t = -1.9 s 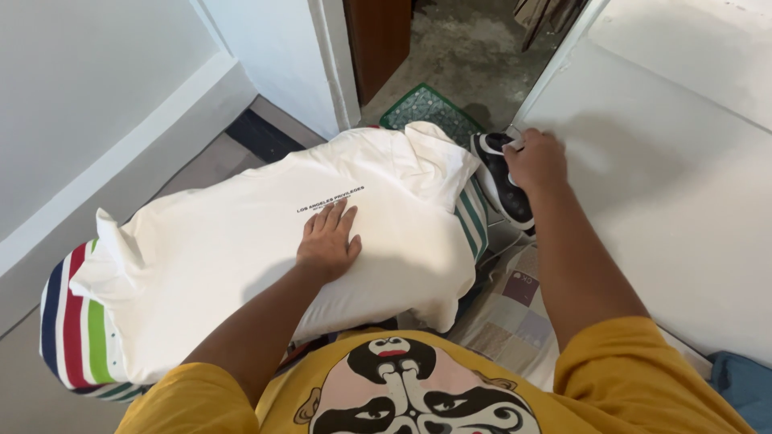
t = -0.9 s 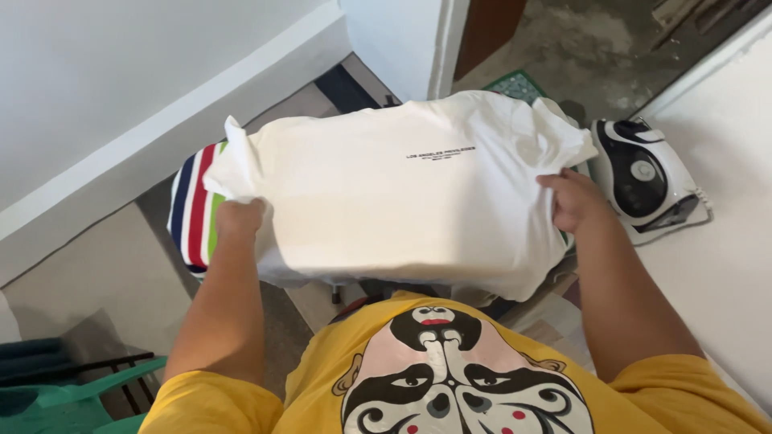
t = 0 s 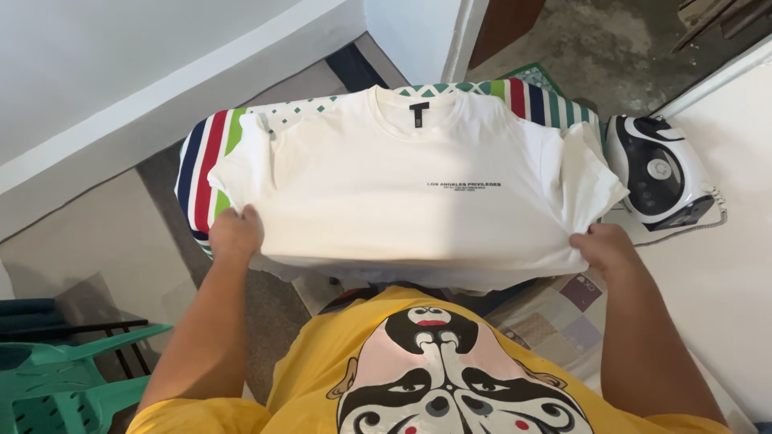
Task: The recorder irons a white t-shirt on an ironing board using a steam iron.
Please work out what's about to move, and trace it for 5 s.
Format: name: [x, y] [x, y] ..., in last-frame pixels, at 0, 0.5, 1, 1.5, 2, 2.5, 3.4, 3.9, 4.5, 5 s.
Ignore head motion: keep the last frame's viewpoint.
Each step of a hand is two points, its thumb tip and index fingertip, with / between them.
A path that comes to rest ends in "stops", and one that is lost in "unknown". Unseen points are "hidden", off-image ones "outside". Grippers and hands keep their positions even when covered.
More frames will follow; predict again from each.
white t-shirt: [416, 187] [416, 178] [428, 183] [444, 173] [444, 173] [444, 173] [444, 173] [464, 166] [470, 156] [479, 153]
black and white steam iron: [660, 171] [660, 171] [660, 171] [660, 171] [660, 171] [638, 163] [608, 218] [561, 216] [550, 194] [552, 187]
left hand: [250, 205]/[241, 223] [307, 151]/[304, 138] [325, 148]/[318, 138] [417, 158]/[419, 154] [534, 172]/[546, 144] [576, 147]/[553, 133] [535, 136]/[547, 115] [546, 129]/[547, 120] [545, 106]/[538, 105] [548, 97]/[546, 97]
right hand: [572, 240]/[577, 238] [437, 173]/[441, 170] [409, 175]/[412, 154] [448, 180]/[449, 161] [603, 173]/[608, 164] [648, 144]/[666, 138] [627, 200]/[649, 203] [566, 199]/[587, 207] [556, 174]/[573, 182] [560, 167]/[576, 178]

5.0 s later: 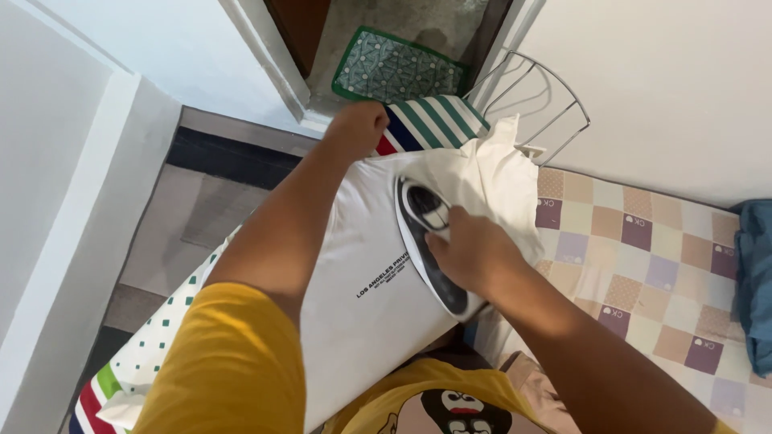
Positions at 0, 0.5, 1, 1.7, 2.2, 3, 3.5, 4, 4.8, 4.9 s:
black and white steam iron: [439, 247] [441, 247] [456, 273] [460, 271] [432, 249] [399, 175] [428, 298] [377, 203] [370, 250] [383, 292]
left hand: [381, 119]/[380, 119] [393, 157]/[391, 150] [385, 126]/[379, 126] [390, 158]/[390, 155] [388, 131]/[364, 100] [346, 214]/[349, 203] [341, 245]/[330, 211] [285, 287]/[258, 250] [276, 270]/[242, 238] [262, 264]/[227, 235]
right hand: [431, 238]/[456, 229] [433, 237]/[458, 227] [449, 267]/[473, 257] [453, 264]/[478, 258] [423, 238]/[446, 231] [381, 141]/[400, 140] [418, 287]/[443, 275] [353, 175]/[378, 171] [352, 235]/[378, 219] [369, 286]/[389, 267]

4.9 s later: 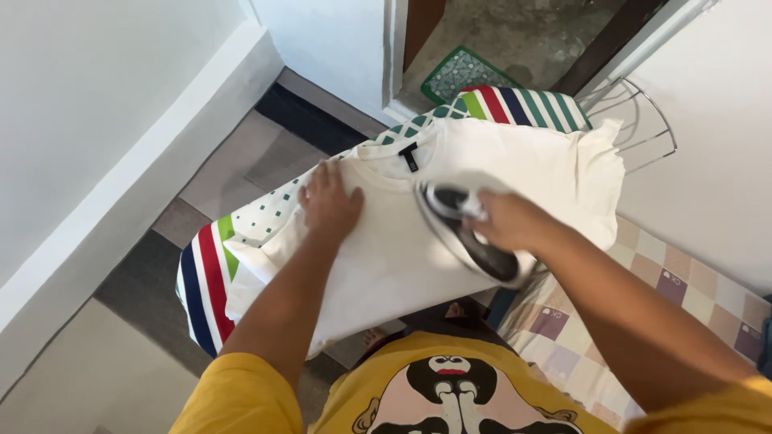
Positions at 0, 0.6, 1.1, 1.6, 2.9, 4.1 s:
white t-shirt: [410, 239] [421, 238] [424, 237] [432, 224] stops
black and white steam iron: [475, 233] [379, 198] [375, 220] [381, 265] [370, 255] [372, 303]
left hand: [362, 190]/[340, 157] [307, 211]/[296, 207] [300, 219]/[291, 213] [287, 230]/[278, 231] [289, 232]/[278, 233] [268, 216]/[255, 216]
right hand: [465, 224]/[483, 216] [360, 182]/[376, 171] [355, 201]/[377, 189] [360, 257]/[378, 240] [352, 248]/[371, 229] [358, 304]/[375, 283]

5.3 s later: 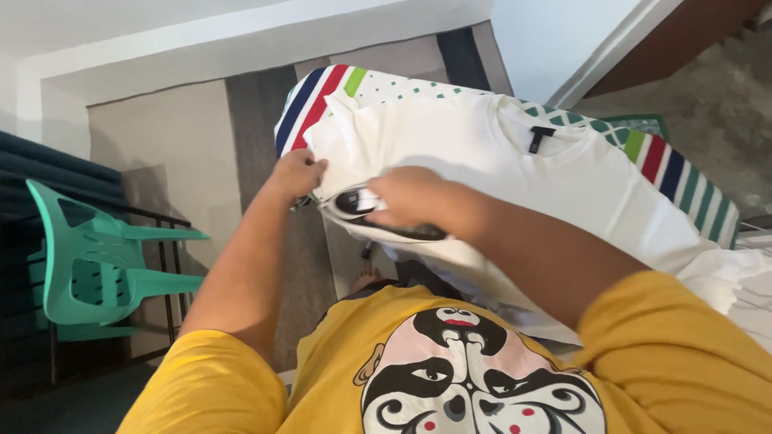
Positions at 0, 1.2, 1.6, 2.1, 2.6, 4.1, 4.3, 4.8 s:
white t-shirt: [513, 199] [522, 206] [522, 206] [522, 206] [522, 206] [501, 227] [516, 231] [543, 235]
black and white steam iron: [384, 213] [581, 192] [660, 304] [718, 341] outside outside stops
left hand: [324, 164]/[316, 168] [503, 187]/[498, 146] [567, 229]/[581, 199] [621, 219]/[635, 183] [615, 183]/[613, 157] [571, 179]/[560, 165] [650, 187]/[632, 161] [653, 148]/[642, 134]
right hand: [371, 220]/[381, 201] [577, 171]/[597, 171] [668, 286]/[682, 303] [708, 336]/[721, 329] outside [643, 264]/[655, 252] [627, 250]/[641, 239] [666, 242]/[663, 250]

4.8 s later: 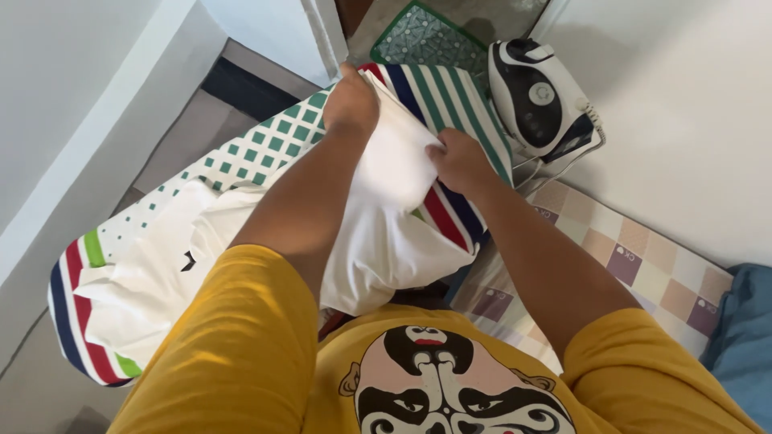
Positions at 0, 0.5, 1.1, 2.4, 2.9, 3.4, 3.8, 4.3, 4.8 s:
white t-shirt: [320, 235] [278, 241] [268, 230] [283, 224] [300, 218] [279, 223] [279, 223] [279, 223] [277, 234]
black and white steam iron: [540, 98] [540, 98] [540, 98] [540, 98] [540, 98] [540, 98] [522, 103] [472, 145] [413, 171]
left hand: [362, 83]/[350, 76] [415, 232]/[423, 225] [417, 251]/[427, 248] [378, 83]/[363, 95] [349, 133]/[329, 132] [309, 134]/[290, 130] [417, 171]/[404, 137] [320, 137]/[294, 121] [310, 155]/[294, 158]
right hand: [426, 152]/[434, 157] [429, 157]/[440, 143] [443, 148]/[449, 154] [413, 193]/[425, 147] [387, 155]/[389, 114] [425, 132]/[442, 95] [521, 77]/[547, 65] [455, 138]/[476, 123] [397, 162]/[417, 147]

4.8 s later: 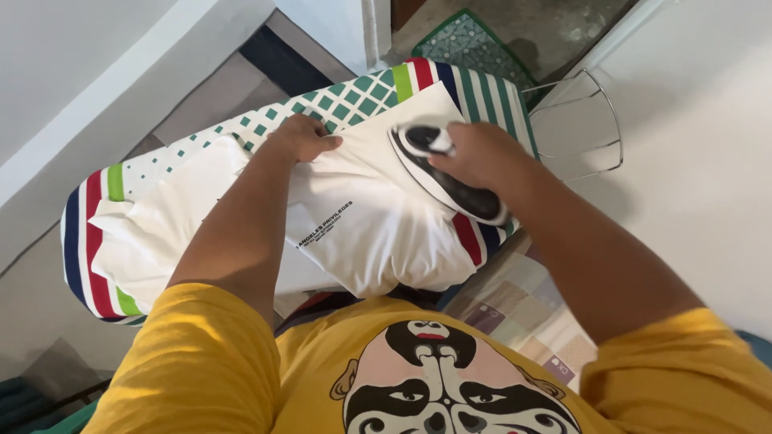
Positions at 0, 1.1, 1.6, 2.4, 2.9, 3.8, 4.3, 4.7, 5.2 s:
black and white steam iron: [450, 172] [381, 137] [452, 183] [407, 119] [484, 158] [476, 129] [503, 171] [570, 194] [574, 156]
left hand: [342, 143]/[325, 144] [323, 142]/[319, 142] [347, 125]/[319, 136] [351, 135]/[339, 131] [421, 150]/[410, 117] [426, 153]/[404, 115] [429, 154]/[407, 114] [461, 175]/[454, 156] [452, 204]/[448, 186]
right hand: [433, 162]/[455, 149] [360, 126]/[378, 112] [439, 178]/[460, 161] [387, 102]/[409, 91] [470, 141]/[494, 131] [456, 109]/[481, 99] [488, 155]/[505, 147] [558, 170]/[581, 162] [564, 128]/[590, 123]

